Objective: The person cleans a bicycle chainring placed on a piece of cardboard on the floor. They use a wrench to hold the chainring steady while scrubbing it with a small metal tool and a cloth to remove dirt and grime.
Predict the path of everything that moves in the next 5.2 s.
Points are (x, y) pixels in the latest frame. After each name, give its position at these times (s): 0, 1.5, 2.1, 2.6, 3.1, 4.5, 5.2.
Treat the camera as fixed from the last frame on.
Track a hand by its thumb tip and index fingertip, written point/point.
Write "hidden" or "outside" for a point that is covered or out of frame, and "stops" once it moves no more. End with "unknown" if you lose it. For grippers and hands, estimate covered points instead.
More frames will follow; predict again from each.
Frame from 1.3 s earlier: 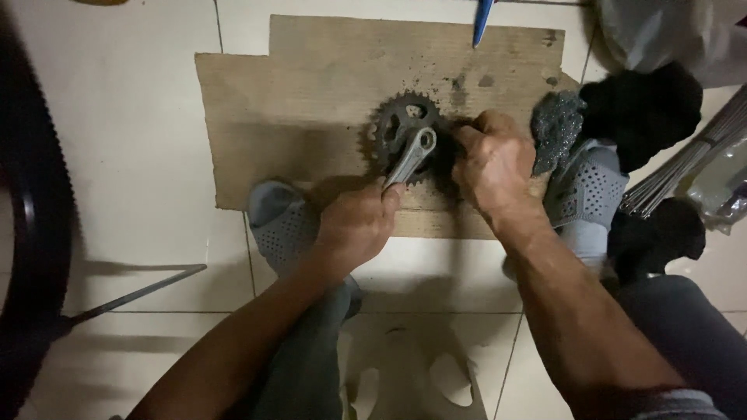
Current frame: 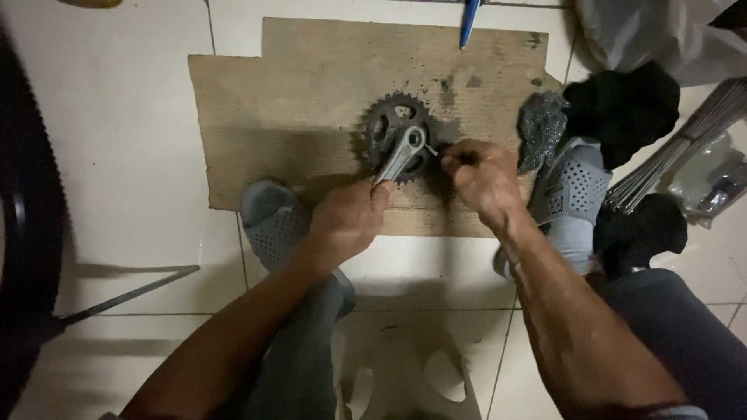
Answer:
chainring with silver crank arm: (403, 142) (403, 140) (403, 141) (409, 104) (451, 99) (461, 164) (400, 164)
small black-handled metal scraping tool: (442, 156) (428, 172) (430, 168) (500, 154) (513, 155) (463, 234) (453, 206)
left hand: (389, 201)/(378, 201) (395, 199)/(389, 188) (396, 189)/(381, 192) (377, 154)/(379, 193) (398, 168)/(382, 208) (433, 189)/(386, 266) (396, 203)/(403, 234)
right hand: (446, 170)/(447, 157) (428, 173)/(425, 175) (434, 176)/(437, 177) (507, 160)/(505, 156) (513, 157)/(521, 155) (463, 232)/(469, 231) (441, 211)/(446, 195)

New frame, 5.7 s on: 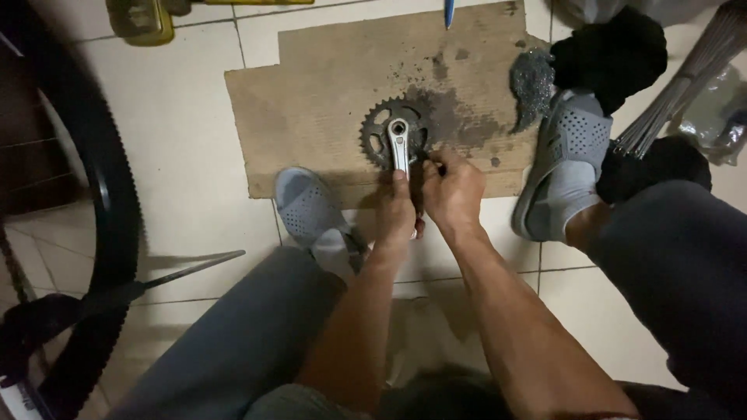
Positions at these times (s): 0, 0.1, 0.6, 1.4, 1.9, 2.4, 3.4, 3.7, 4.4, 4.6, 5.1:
small black-handled metal scraping tool: (437, 165) (433, 161) (420, 152) (426, 155) (427, 165) (435, 169) (432, 161) (436, 161) stops

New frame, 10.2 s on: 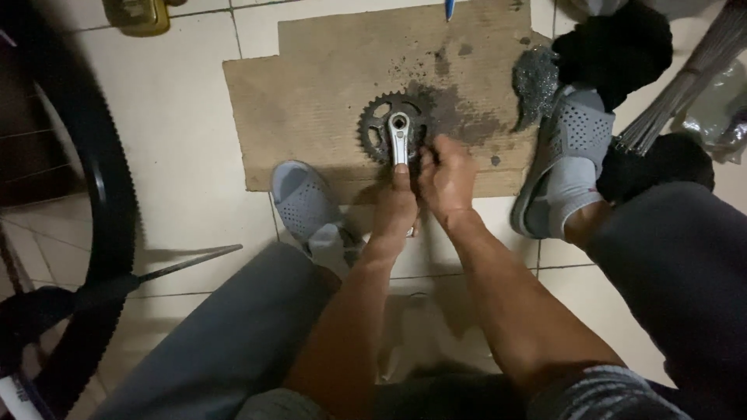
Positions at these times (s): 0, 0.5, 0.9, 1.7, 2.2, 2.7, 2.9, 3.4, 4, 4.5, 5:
chainring with silver crank arm: (397, 131) (397, 130) (398, 128) (396, 131) (397, 131) (395, 132) (395, 132) (374, 118) (373, 99) (379, 99) outside
small black-handled metal scraping tool: (431, 152) (431, 154) (438, 155) (440, 151) (437, 149) (447, 141) (441, 152) (478, 130) (509, 174) (513, 178) (570, 155)
left hand: (400, 168)/(422, 209) (400, 169)/(419, 202) (402, 168)/(420, 201) (397, 170)/(417, 204) (399, 171)/(419, 201) (399, 167)/(415, 200) (395, 168)/(407, 197) (366, 155)/(365, 185) (369, 156)/(346, 165) (366, 147)/(346, 145) (406, 105)/(336, 109)
right hand: (428, 150)/(428, 153) (423, 154)/(426, 157) (436, 158)/(438, 159) (438, 152)/(438, 154) (435, 151)/(436, 153) (445, 144)/(449, 140) (434, 153)/(440, 157) (478, 140)/(482, 137) (509, 186)/(514, 179) (514, 191)/(519, 182) (572, 188)/(582, 152)

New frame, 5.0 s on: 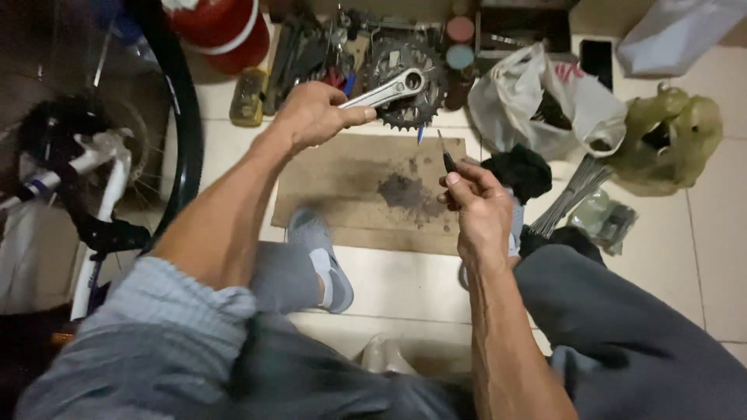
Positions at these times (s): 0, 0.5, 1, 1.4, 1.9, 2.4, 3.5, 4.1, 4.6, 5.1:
chainring with silver crank arm: (403, 85) (398, 99) (390, 94) (391, 103) (387, 111) (387, 123) (382, 178) (381, 175) (382, 176) (386, 168)
small black-handled metal scraping tool: (448, 162) (466, 160) (457, 164) (461, 148) (531, 134) (533, 131) (436, 185) (418, 179) stops
left hand: (371, 114)/(346, 123) (345, 132)/(318, 142) (335, 130)/(310, 137) (339, 132)/(314, 138) (339, 140)/(303, 148) (337, 146)/(310, 147) (364, 185)/(351, 197) (366, 177)/(351, 197) (367, 174)/(352, 196) (378, 172)/(357, 182)
right hand: (449, 175)/(457, 165) (466, 177)/(475, 164) (462, 184)/(468, 170) (474, 170)/(480, 156) (540, 141)/(532, 130) (540, 155)/(537, 111) (438, 183)/(439, 186) (416, 178)/(424, 181) (416, 186)/(419, 185) (420, 192)/(420, 175)

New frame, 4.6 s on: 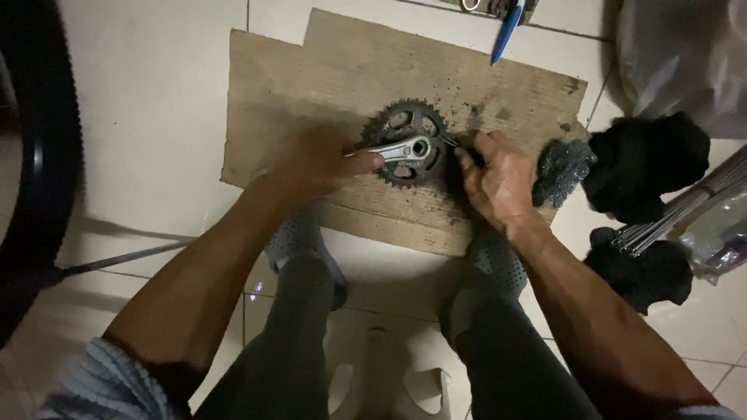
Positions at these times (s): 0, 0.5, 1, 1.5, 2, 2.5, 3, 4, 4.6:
chainring with silver crank arm: (409, 147) (419, 144) (422, 143) (419, 145) (421, 144) (419, 147) (431, 146) stops
small black-handled metal scraping tool: (460, 147) (460, 130) (482, 131) (465, 136) (464, 125) (464, 122) (464, 142) (451, 150) (454, 169)
left hand: (381, 149)/(349, 171) (402, 153)/(360, 161) (400, 152)/(356, 169) (393, 158)/(353, 169) (397, 161)/(355, 171) (397, 159)/(363, 170) (408, 173)/(376, 179) (405, 167)/(379, 200) (396, 189)/(371, 205)
right hand: (461, 155)/(467, 154) (464, 159)/(471, 129) (483, 141)/(479, 122) (462, 148)/(474, 141) (474, 144)/(476, 136) (470, 134)/(476, 130) (459, 161)/(469, 147) (442, 162)/(450, 144) (454, 166)/(454, 156)

